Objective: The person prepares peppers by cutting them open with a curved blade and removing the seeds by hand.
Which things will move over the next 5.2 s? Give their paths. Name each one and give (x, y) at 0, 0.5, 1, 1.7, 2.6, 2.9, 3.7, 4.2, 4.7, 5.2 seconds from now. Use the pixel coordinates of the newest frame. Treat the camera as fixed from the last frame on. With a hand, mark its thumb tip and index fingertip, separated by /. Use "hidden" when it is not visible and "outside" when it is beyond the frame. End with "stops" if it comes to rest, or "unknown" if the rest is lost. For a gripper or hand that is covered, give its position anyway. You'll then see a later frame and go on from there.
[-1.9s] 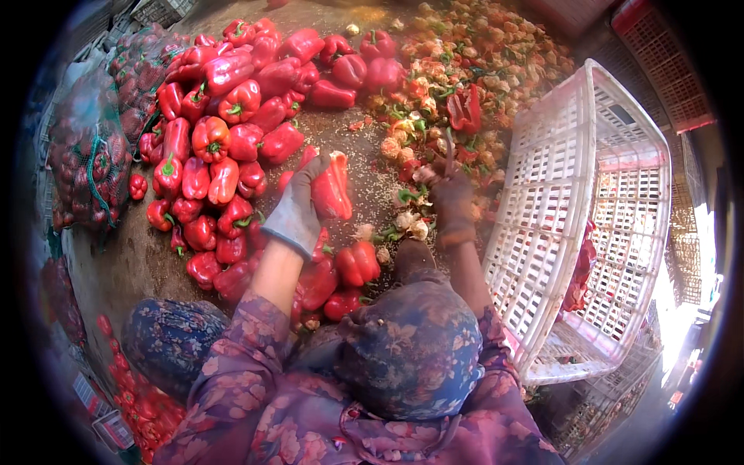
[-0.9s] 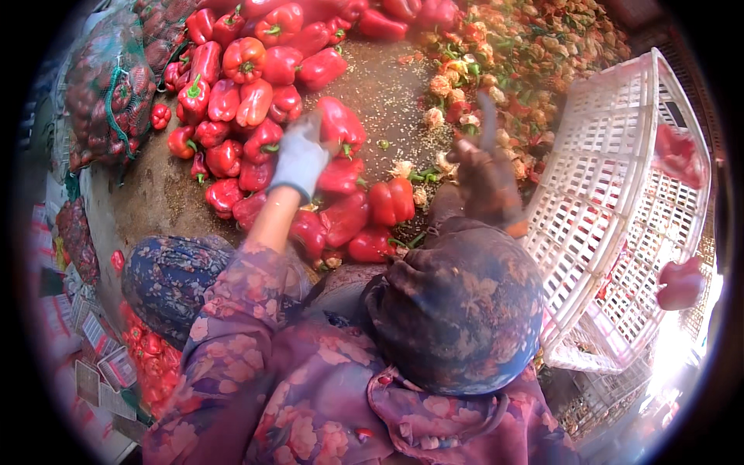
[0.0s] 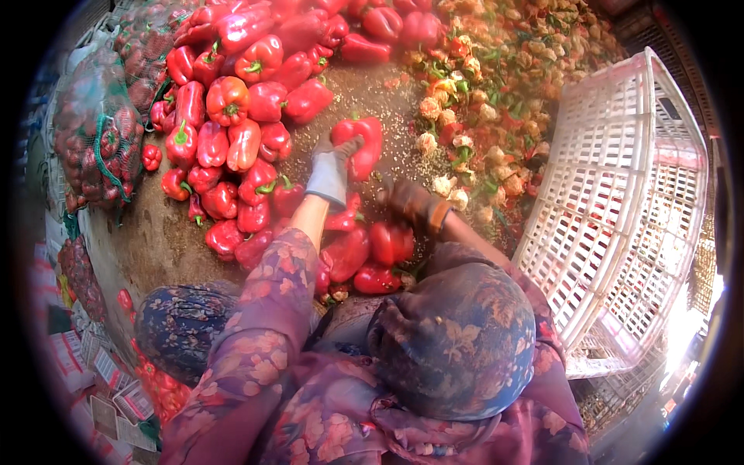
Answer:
curved knife: (387, 186) (439, 117) (480, 100) hidden (534, 141) (553, 181) (392, 143) (422, 98) (518, 114) (521, 162)
red bell pepper: (358, 145) (405, 124) (425, 151) (408, 158) (379, 137) (665, 202) hidden hidden hidden hidden
red bell pepper: (343, 214) (343, 214) (343, 214) (343, 214) (343, 214) (343, 214) (356, 150) (400, 160) (409, 174) (541, 85)
left hand: (363, 142)/(348, 125) (409, 143)/(379, 97) (391, 119)/(390, 124) (405, 127)/(421, 107) (375, 98)/(401, 99) (400, 162)/(417, 112) (351, 138)/(346, 124) (385, 149)/(394, 130) (386, 147)/(386, 143) (448, 39)/(465, 33)
right hand: (379, 199)/(385, 200) (401, 155)/(429, 106) (461, 145)/(457, 112) (437, 155)/(446, 85) (497, 149)/(502, 142) (522, 175)/(523, 173) (393, 175)/(393, 177) (415, 126)/(425, 127) (492, 116)/(481, 124) (503, 169)/(502, 177)

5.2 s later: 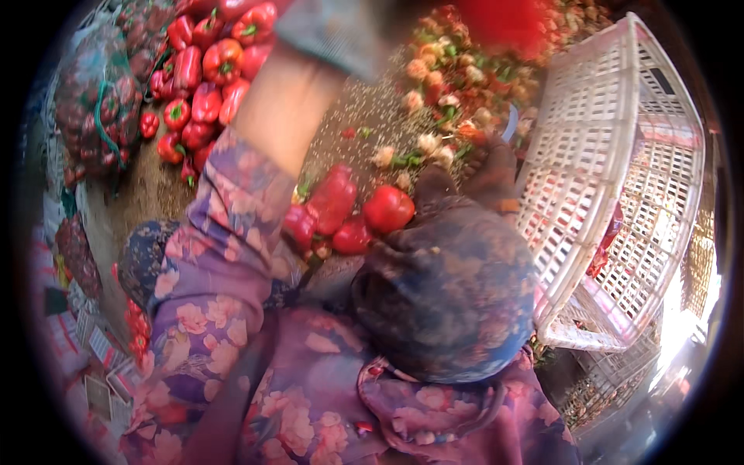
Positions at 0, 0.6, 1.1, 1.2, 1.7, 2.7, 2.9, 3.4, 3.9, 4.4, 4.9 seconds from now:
curved knife: (509, 126) (461, 118) (410, 52) (425, 45) (468, 29) (521, 148) (507, 138) (425, 91) (407, 86) (417, 59) (425, 40)
long red bell pepper: (332, 199) (339, 153) (368, 78) (389, 68) (388, 73) hidden hidden hidden hidden hidden hidden
round red bell pepper: (388, 209) (388, 209) (388, 209) (388, 209) (388, 209) (388, 209) (398, 219) (363, 66) (361, 65) (375, 79) (390, 46)
left hand: outside (336, 147)/(329, 134) (350, 62)/(384, 65) (370, 66)/(397, 75) (373, 76)/(370, 62) (397, 213)/(409, 172) (393, 230)/(409, 200) (353, 56)/(380, 56) (336, 51)/(365, 48) (338, 37)/(375, 53) (400, 83)/(373, 50)
right hand: (491, 131)/(489, 139) (440, 141)/(438, 137) (395, 87)/(404, 56) (407, 82)/(411, 58) (427, 62)/(427, 56) (491, 158)/(492, 157) (477, 154)/(477, 152) (411, 124)/(412, 117) (416, 114)/(412, 100) (399, 131)/(409, 54) (398, 102)/(424, 30)

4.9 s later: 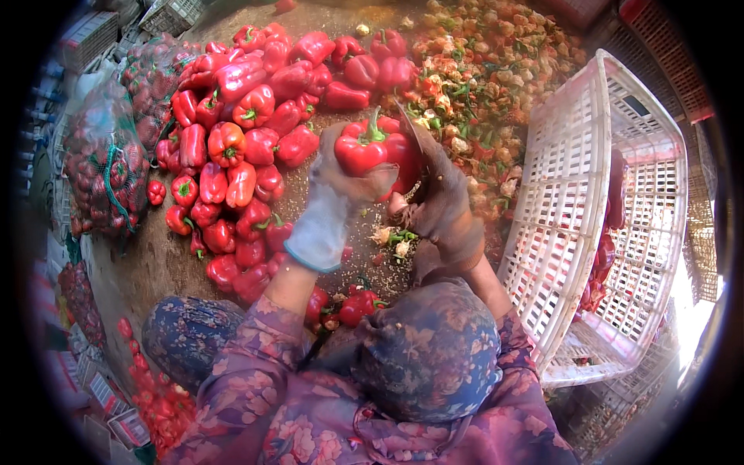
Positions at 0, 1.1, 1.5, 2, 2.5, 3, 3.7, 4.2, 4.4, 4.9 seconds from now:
curved knife: (409, 130) (393, 159) (388, 168) (403, 177) (468, 181) (543, 190) (404, 166) (445, 155) (568, 154) (403, 175)
round red bell pepper: (378, 157) (330, 199) (349, 214) (372, 221) (349, 187) (373, 193) (380, 218) (404, 184) (594, 121) hidden
left hand: (389, 170)/(363, 138) (295, 172)/(336, 166) (334, 189)/(372, 184) (348, 193)/(366, 195) (337, 173)/(352, 172) (346, 167)/(372, 170) (376, 196)/(394, 187) (356, 160)/(379, 157) (306, 152)/(296, 129) (312, 153)/(303, 134)
right hand: (389, 192)/(407, 121) (620, 168)/(602, 124) (383, 202)/(380, 179) (388, 205)/(379, 183) (527, 164)/(510, 124) (536, 162)/(524, 125) (395, 197)/(397, 185) (423, 199)/(416, 188) (563, 171)/(525, 136) (393, 195)/(392, 194)

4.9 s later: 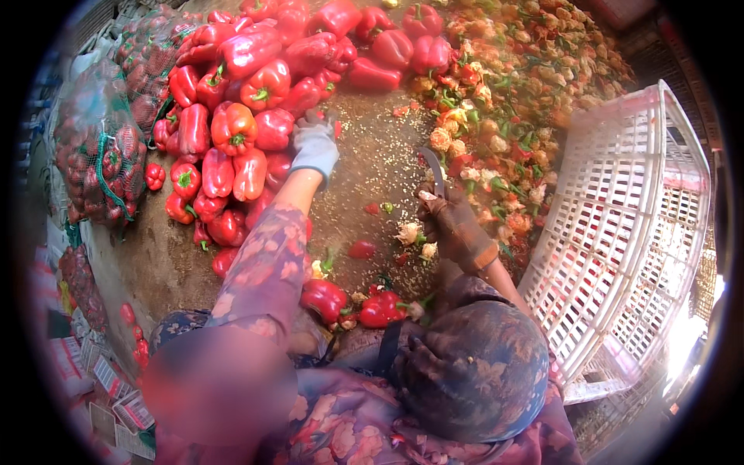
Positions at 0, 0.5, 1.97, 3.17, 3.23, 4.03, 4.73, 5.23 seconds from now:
curved knife: (435, 172) (417, 164) (494, 162) (447, 167) (443, 171) (426, 164) (412, 159) (441, 180)
red bell pepper: (324, 123) (384, 169) (438, 204) (394, 241) (389, 246) (526, 182) hidden hidden
red bell pepper with curved stem: (265, 214) (265, 214) (265, 214) (265, 214) (265, 214) (256, 211) (373, 196) (416, 190)
left hand: (328, 135)/(318, 114) (397, 178)/(371, 131) (406, 153)/(420, 154) (410, 189)/(427, 196) (405, 195)/(425, 200) (296, 202)/(291, 200) (343, 177)/(347, 165) (400, 197)/(393, 169)
right hand: (424, 195)/(421, 192) (411, 195)/(409, 184) (454, 206)/(450, 186) (411, 211)/(416, 187) (412, 213)/(413, 194) (557, 200)/(509, 169) (402, 187)/(394, 174) (446, 205)/(444, 192)

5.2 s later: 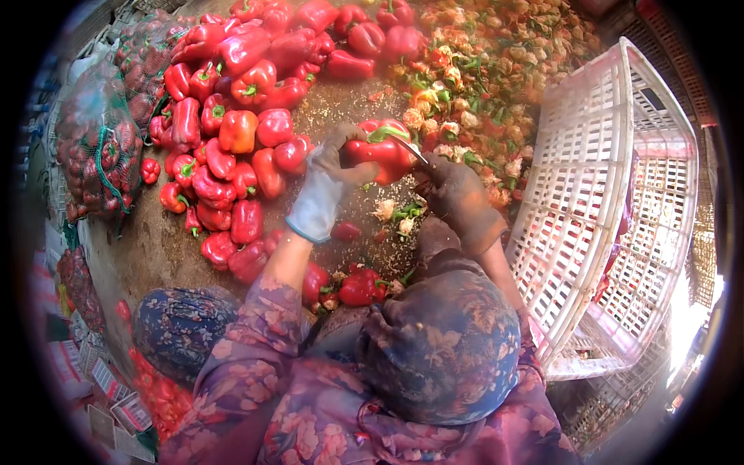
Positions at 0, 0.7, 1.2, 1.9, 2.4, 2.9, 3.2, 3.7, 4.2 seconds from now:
curved knife: (413, 151) (439, 133) (452, 133) (482, 138) (478, 148) (469, 146) (465, 145) (456, 143) (514, 174)
red bell pepper with curved stem: (379, 151) (387, 158) (404, 166) (459, 188) (412, 171) (387, 213) (384, 216) (401, 193) hidden
left hand: (372, 167)/(364, 141) (355, 165)/(363, 132) (405, 192)/(390, 145) (297, 126)/(332, 109) (389, 133)/(403, 130) (397, 196)/(399, 189) (379, 184)/(399, 191) (385, 165)/(405, 168) (442, 160)/(457, 133)
right hand: (418, 175)/(416, 163) (410, 178)/(421, 132) (418, 182)/(418, 143) (478, 191)/(447, 178) (433, 191)/(440, 163) (395, 218)/(402, 184) (389, 205)/(393, 169) (412, 164)/(427, 141) (496, 165)/(486, 162)

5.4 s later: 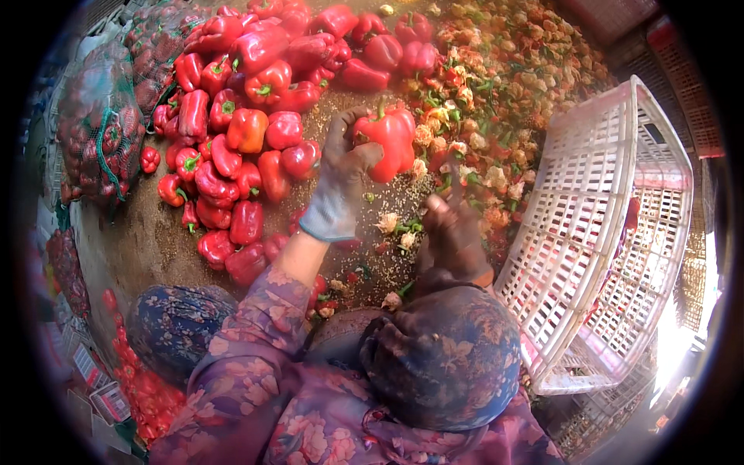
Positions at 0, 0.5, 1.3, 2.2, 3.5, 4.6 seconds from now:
curved knife: (455, 180) (450, 137) (420, 165) hidden (414, 133) (561, 170)
red bell pepper: (385, 142) (403, 163) (401, 196) (465, 159) hidden hidden
red bell pepper: (246, 222) (246, 222) (246, 222) (240, 221) (395, 172) (475, 183)
left hand: (377, 148)/(373, 115) (398, 151)/(391, 132) (411, 173)/(422, 174) (262, 212)/(264, 211) (369, 179)/(372, 147) (401, 126)/(401, 116)
right hand: (420, 201)/(418, 190) (417, 178)/(431, 131) (415, 191)/(425, 136) (470, 177)/(449, 169) (389, 192)/(391, 159) (505, 191)/(543, 167)

